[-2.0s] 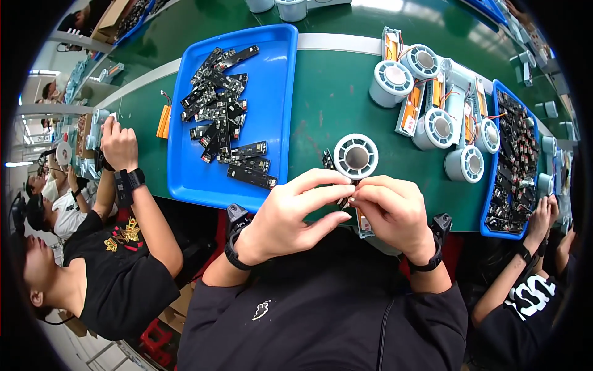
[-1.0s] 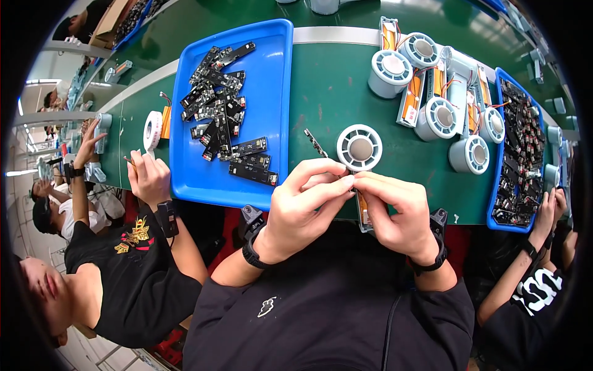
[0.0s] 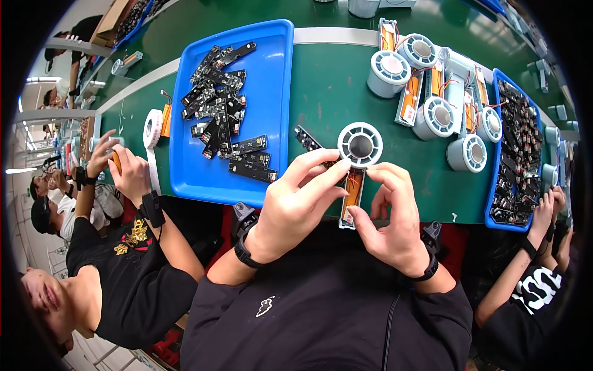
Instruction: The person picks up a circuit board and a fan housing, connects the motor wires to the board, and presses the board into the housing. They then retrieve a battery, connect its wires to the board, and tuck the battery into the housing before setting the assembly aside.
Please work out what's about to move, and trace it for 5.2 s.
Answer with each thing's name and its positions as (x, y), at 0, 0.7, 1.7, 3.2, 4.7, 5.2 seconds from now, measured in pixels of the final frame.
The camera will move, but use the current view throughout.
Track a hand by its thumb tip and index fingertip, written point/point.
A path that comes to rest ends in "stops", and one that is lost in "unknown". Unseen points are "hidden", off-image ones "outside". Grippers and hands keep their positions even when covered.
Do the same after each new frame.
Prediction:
light blue fan housing with battery: (356, 169) (358, 198) (377, 184) (361, 180) (370, 186) outside
black circuit board: (311, 144) (378, 216) (400, 186) (387, 191) (382, 207) outside
left hand: (341, 188)/(347, 165) (355, 181)/(372, 176) (363, 180)/(372, 169) (344, 187)/(356, 181) (361, 205)/(369, 204) outside
right hand: (358, 206)/(362, 183) (373, 230)/(378, 210) (393, 192)/(394, 172) (374, 195)/(377, 168) (390, 209)/(383, 183) (401, 204)/(404, 175)

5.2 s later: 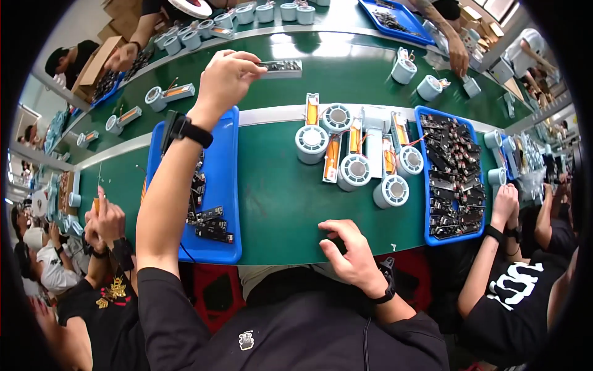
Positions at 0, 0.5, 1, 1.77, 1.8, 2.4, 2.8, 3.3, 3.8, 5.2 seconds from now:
light blue fan housing with battery: (267, 70) (440, 94) stops
light blue fan housing with battery: (167, 96) (167, 96) (196, 84) (306, 217) (305, 215) (305, 215) (302, 211) (319, 204) (342, 197) (358, 201)
black circuit board: hidden hidden hidden hidden hidden (212, 212) (254, 245) (318, 220) (336, 213) (343, 224)
left hand: (255, 72)/(260, 69) (260, 88)/(277, 69) (201, 90)/(203, 73) (279, 242)/(286, 233) (268, 235)/(274, 222) (205, 220)/(203, 206) (260, 243)/(265, 228) (308, 223)/(326, 208) (336, 214)/(346, 199) (346, 219)/(351, 208)
right hand: (324, 246)/(323, 225) (318, 252)/(317, 238) (328, 247)/(327, 234) (330, 245)/(327, 231) (331, 245)/(329, 231) (330, 238)/(326, 220) (309, 233)/(301, 223) (320, 226)/(323, 223) (348, 231)/(354, 222) (368, 216)/(366, 210)

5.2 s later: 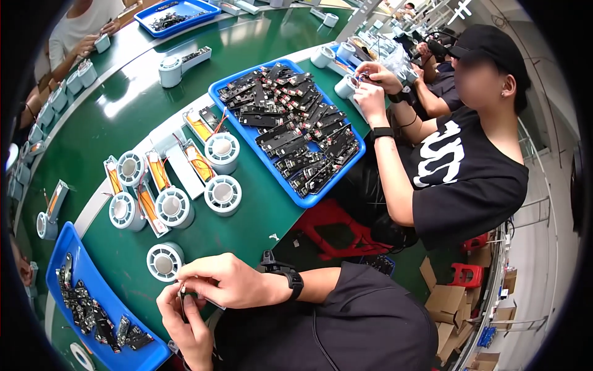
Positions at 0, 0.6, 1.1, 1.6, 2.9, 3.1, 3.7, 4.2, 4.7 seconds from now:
light blue fan housing with battery: (176, 272) (177, 277) (181, 278) (171, 290) (166, 306) (166, 306) (172, 298) (169, 300) (165, 304)
black circuit board: (183, 304) (181, 308) (178, 318) (167, 322) (167, 337) (172, 338) (163, 336) (173, 328) (169, 329)
left hand: (183, 296)/(177, 284) (183, 308)/(177, 292) (177, 312)/(170, 295) (173, 321)/(162, 306) (177, 337)/(161, 325) (177, 337)/(167, 325) (174, 334)/(157, 323) (176, 330)/(161, 319) (174, 330)/(161, 320)
right hand: (192, 286)/(184, 282) (203, 300)/(189, 297) (190, 295)/(183, 288) (179, 304)/(164, 304) (175, 325)/(164, 325) (173, 324)/(169, 324) (190, 323)/(194, 315) (178, 308)/(173, 307) (176, 326)/(166, 324)

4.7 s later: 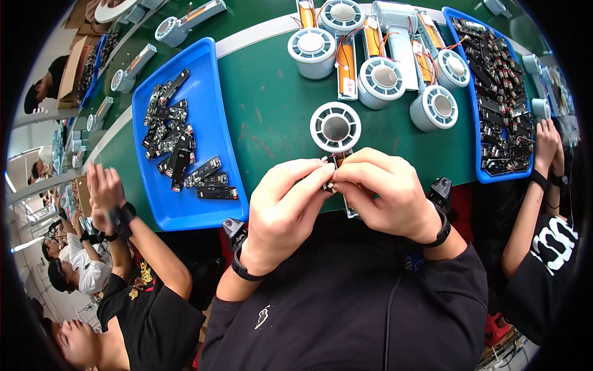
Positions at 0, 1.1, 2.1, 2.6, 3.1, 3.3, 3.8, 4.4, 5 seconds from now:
light blue fan housing with battery: (341, 152) (340, 153) (340, 150) (335, 150) (336, 156) (337, 156) (335, 158) (329, 167) (334, 198)
black circuit board: (328, 184) (325, 186) (328, 185) (286, 172) (284, 143) (289, 136) (288, 133) (290, 153) (362, 195)
left hand: (322, 189)/(331, 166) (319, 191)/(325, 167) (322, 188)/(325, 169) (310, 195)/(312, 174) (315, 193)/(315, 167) (320, 187)/(321, 162) (319, 183)/(326, 163) (323, 199)/(331, 176) (320, 179)/(346, 154)
right hand: (340, 185)/(338, 176) (345, 175)/(337, 167) (335, 188)/(327, 176) (332, 170)/(325, 159) (334, 170)/(326, 165) (336, 174)/(328, 166) (337, 174)/(325, 164) (349, 185)/(330, 151) (352, 205)/(355, 194)

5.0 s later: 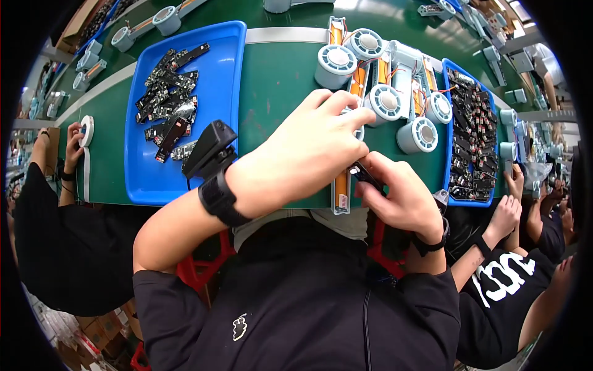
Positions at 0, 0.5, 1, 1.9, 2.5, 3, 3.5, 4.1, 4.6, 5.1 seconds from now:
light blue fan housing with battery: (344, 176) (373, 159) (372, 150) (246, 210) (288, 186) (319, 159) (348, 167) hidden (503, 11) (493, 19)
black circuit board: (367, 177) (392, 173) (389, 151) (356, 175) (325, 197) (342, 185) (359, 188) hidden hidden (508, 24)
light blue fan housing with battery: (175, 16) (175, 16) (175, 16) (175, 16) (175, 16) (175, 16) (175, 16) (175, 16) (175, 16) outside
left hand: (333, 158)/(362, 139) (354, 162)/(364, 157) (359, 148)/(362, 142) (343, 198)/(338, 180) (309, 172)/(312, 163) (319, 168)/(320, 162) (332, 171)/(334, 159) outside (409, 1)/outside outside
right hand: (358, 185)/(360, 177) (378, 172)/(384, 164) (373, 161)/(377, 143) (345, 206)/(345, 190) (345, 179)/(352, 160) (345, 180)/(347, 161) (367, 178)/(357, 158) (434, 174)/(405, 169) (428, 171)/(418, 168) (415, 180)/(408, 178)

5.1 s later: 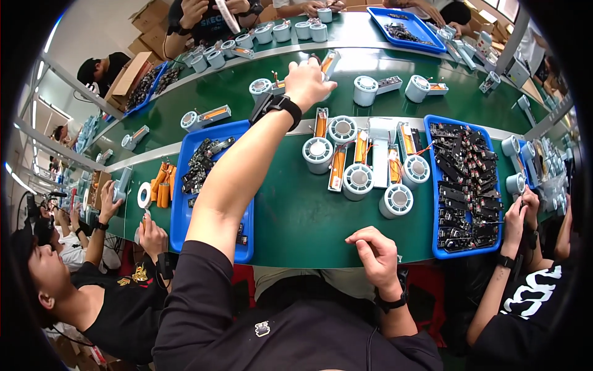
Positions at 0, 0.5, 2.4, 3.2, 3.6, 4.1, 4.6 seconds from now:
light blue fan housing with battery: (322, 72) (272, 136) (301, 137) stops
light blue fan housing with battery: (269, 89) (269, 89) (303, 237) (315, 225) (331, 220) (308, 235) (278, 234)
light blue fan housing with battery: (203, 119) (203, 119) (203, 119) (271, 120) (279, 147) stops
left hand: (331, 89)/(315, 72) (264, 155)/(256, 138) (281, 224)/(302, 212) (277, 118)/(260, 106) (293, 166)/(286, 135) (250, 212)/(243, 195) (210, 225)/(208, 218)
right hand: (357, 242)/(351, 241) (351, 243)/(344, 242) (309, 268)/(316, 243) (315, 257)/(322, 230) (331, 253)/(341, 225) (309, 260)/(313, 240) (283, 251)/(286, 233)

